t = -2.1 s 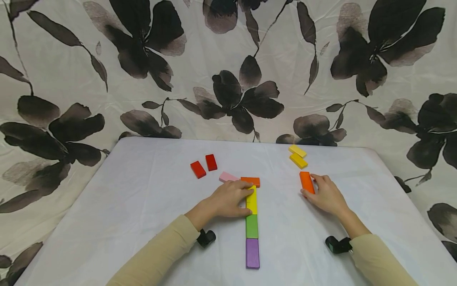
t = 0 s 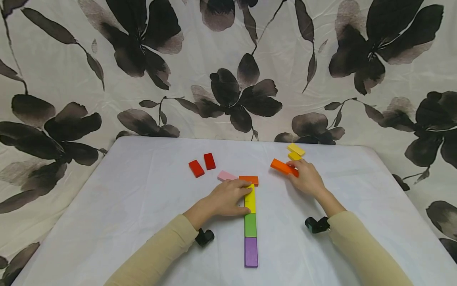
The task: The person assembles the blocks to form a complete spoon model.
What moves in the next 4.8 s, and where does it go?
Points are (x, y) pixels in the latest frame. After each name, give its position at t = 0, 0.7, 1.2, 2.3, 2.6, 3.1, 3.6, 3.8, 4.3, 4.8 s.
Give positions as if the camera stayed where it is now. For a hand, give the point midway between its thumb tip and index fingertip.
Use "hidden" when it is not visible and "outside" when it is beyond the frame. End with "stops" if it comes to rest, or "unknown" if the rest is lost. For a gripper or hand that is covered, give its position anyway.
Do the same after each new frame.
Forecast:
long orange block: (284, 168) (264, 166) (254, 168) (248, 172) stops
right hand: (280, 170) (260, 166) (250, 167) (244, 170) (245, 170) (245, 171) (246, 171) (246, 171) (246, 170) (259, 159)

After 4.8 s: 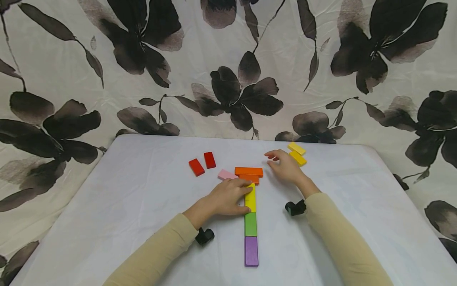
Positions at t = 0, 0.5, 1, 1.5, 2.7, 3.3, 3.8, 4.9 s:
small yellow block: (298, 158) (298, 158) (297, 157) (296, 158) (274, 155) (261, 155) (260, 158) (260, 161)
right hand: (259, 158) (281, 150) (290, 155) (291, 157) (268, 155) (256, 157) stops

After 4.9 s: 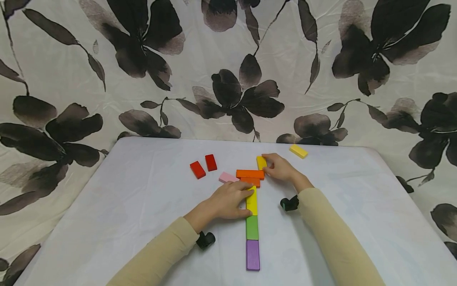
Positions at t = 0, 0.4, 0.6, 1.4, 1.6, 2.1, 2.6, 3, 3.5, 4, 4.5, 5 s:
pink block: (228, 178) (228, 178) (228, 178) (228, 178) (228, 178) (231, 181) (234, 180) (235, 172) (236, 160) (238, 155) (241, 158) (242, 160)
left hand: (246, 201) (246, 201) (246, 199) (230, 178) (226, 178) (225, 180) (227, 178) (228, 170) (230, 159) (232, 157) (235, 160) (234, 155)

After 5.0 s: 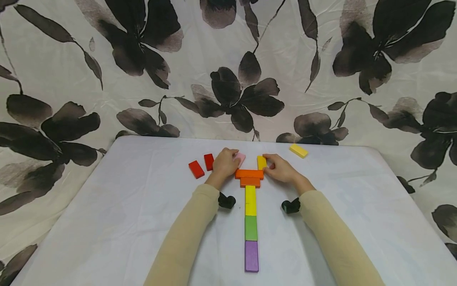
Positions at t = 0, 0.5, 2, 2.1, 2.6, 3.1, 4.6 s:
left hand: (233, 155) (233, 156) (230, 157) (229, 156) (217, 157) (194, 161) (187, 168)

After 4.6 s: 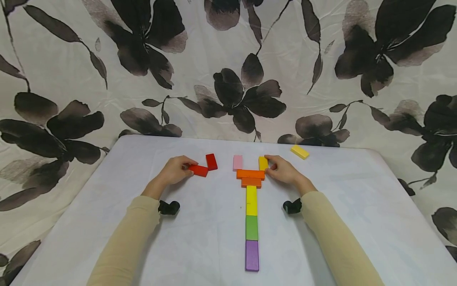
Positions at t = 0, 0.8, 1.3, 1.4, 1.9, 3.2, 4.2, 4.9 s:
red block: (199, 170) (206, 169) (224, 164) (229, 163) (242, 164) (251, 166) stops
left hand: (189, 167) (197, 166) (215, 162) (219, 161) (232, 161) (241, 164) (228, 157) (207, 156)

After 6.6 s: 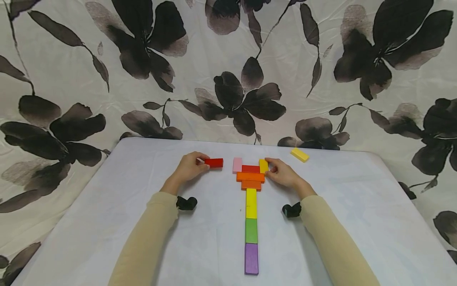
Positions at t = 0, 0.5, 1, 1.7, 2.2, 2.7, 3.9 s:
red block: (214, 163) (233, 157) (247, 158) (251, 161) stops
left hand: (203, 162) (222, 156) (236, 156) (240, 159) (240, 160) (240, 159) (230, 163)

